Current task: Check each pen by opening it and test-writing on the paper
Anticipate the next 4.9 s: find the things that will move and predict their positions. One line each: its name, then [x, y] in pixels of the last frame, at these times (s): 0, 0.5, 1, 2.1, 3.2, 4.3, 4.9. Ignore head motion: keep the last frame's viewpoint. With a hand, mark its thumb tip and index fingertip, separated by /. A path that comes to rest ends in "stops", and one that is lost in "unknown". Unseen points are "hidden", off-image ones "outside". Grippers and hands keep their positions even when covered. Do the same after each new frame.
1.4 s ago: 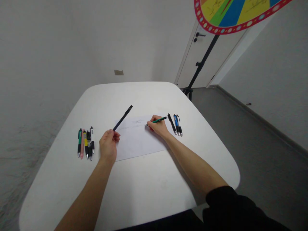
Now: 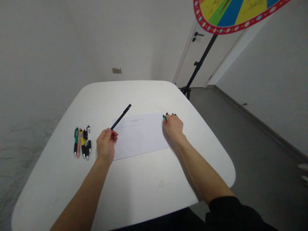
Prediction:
slim black pen: [121, 118] [143, 129] [148, 135] [150, 135] [151, 134] [153, 132] [154, 132]
left hand: [111, 127]/[112, 133] [128, 136]/[129, 138] [133, 140]/[134, 143] [135, 139]/[135, 143] [135, 140]/[135, 139] [135, 139]/[135, 139] [140, 142]/[139, 143]
right hand: [165, 121]/[164, 120] [143, 130]/[141, 127] [144, 133]/[146, 136] [144, 133]/[147, 136] [146, 131]/[147, 134] [143, 136]/[145, 134] [140, 140]/[147, 135]

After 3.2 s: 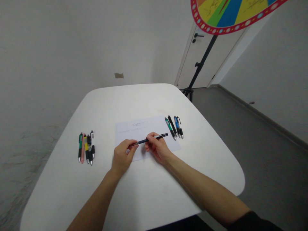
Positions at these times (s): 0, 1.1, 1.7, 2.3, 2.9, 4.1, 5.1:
slim black pen: [153, 139] [154, 136] [155, 137] [156, 136] [158, 135] stops
small pen tip cone: hidden [137, 143] [141, 146] [141, 145] [132, 140] hidden [130, 143]
left hand: [136, 145]/[137, 144] [136, 144]/[137, 144] [141, 147]/[141, 148] [140, 146]/[142, 146] [131, 142]/[132, 142] [139, 146]/[139, 143] [132, 144]/[130, 148]
right hand: [147, 136]/[149, 139] [144, 141]/[146, 138] [141, 145]/[148, 140] [142, 145]/[150, 139] [145, 141]/[153, 137] stops

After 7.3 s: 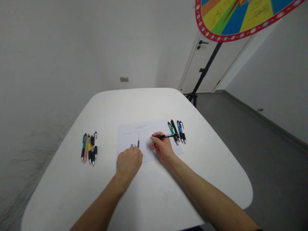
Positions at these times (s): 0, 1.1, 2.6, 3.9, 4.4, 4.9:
slim black pen: [162, 137] [152, 140] [147, 139] [142, 143] [142, 143] [148, 140]
left hand: [137, 150]/[136, 153] [141, 148]/[142, 147] [124, 140]/[125, 140] [124, 142]/[125, 140] [133, 145]/[131, 141] [139, 146]/[137, 145]
right hand: [150, 137]/[154, 136] [147, 141]/[149, 142] [144, 140]/[142, 132] [144, 140]/[144, 136] [141, 148]/[140, 140] [146, 147]/[146, 146]

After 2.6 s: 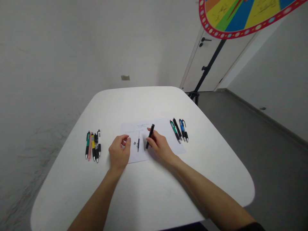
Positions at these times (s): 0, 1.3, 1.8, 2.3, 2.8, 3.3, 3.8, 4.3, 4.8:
slim black pen: [150, 137] [145, 141] [145, 141] [150, 138] [155, 135] [162, 127] [162, 130] [162, 130] [161, 134]
thin ink refill: [139, 142] [139, 142] [139, 142] [143, 139] [147, 140] [142, 139] [146, 139] [146, 139] hidden
left hand: [128, 138]/[128, 138] [127, 140]/[128, 138] [136, 143]/[134, 139] [141, 144]/[140, 143] [141, 144]/[142, 143] [136, 144]/[138, 144] [137, 144]/[138, 145] [139, 143]/[139, 143] [143, 144]/[145, 141]
right hand: [147, 138]/[145, 130] [147, 138]/[147, 135] [144, 146]/[143, 139] [149, 145]/[148, 144] [155, 139]/[153, 136] [160, 129]/[161, 125] [158, 131]/[161, 129] [156, 132]/[160, 130] [157, 132]/[159, 133]

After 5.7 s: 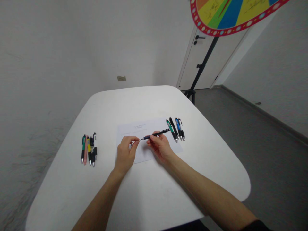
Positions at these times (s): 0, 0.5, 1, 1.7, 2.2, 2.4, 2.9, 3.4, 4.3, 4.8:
left hand: [137, 141]/[138, 141] [138, 141]/[139, 142] [134, 144]/[133, 139] [137, 141]/[136, 141] [137, 143]/[136, 143] [137, 145]/[139, 145] [137, 144]/[139, 148] [139, 144]/[138, 150] [138, 145]/[137, 150] [139, 146]/[139, 155]
right hand: [149, 136]/[155, 134] [147, 138]/[152, 136] [151, 134]/[153, 135] [148, 138]/[152, 136] [145, 141]/[146, 139] [145, 140]/[145, 140] [145, 140]/[146, 139] [145, 142]/[145, 140] [144, 142]/[145, 141] [142, 143]/[144, 144]

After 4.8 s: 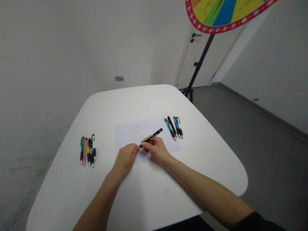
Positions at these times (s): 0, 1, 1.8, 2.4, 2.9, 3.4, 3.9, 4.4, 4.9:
slim black pen: [151, 138] [168, 136] [168, 137] [153, 131] [154, 125] [155, 126] [158, 125] [181, 120] [172, 122]
left hand: [138, 145]/[138, 154] [141, 149]/[137, 153] [140, 151]/[138, 145] [141, 153]/[140, 143] unknown
right hand: [141, 143]/[142, 143] [176, 118]/[178, 131] [177, 119]/[174, 129] [159, 118]/[155, 127] [148, 124]/[147, 125] [148, 128]/[150, 129] [148, 122]/[151, 127] [195, 106]/[180, 119] [169, 116]/[166, 117]

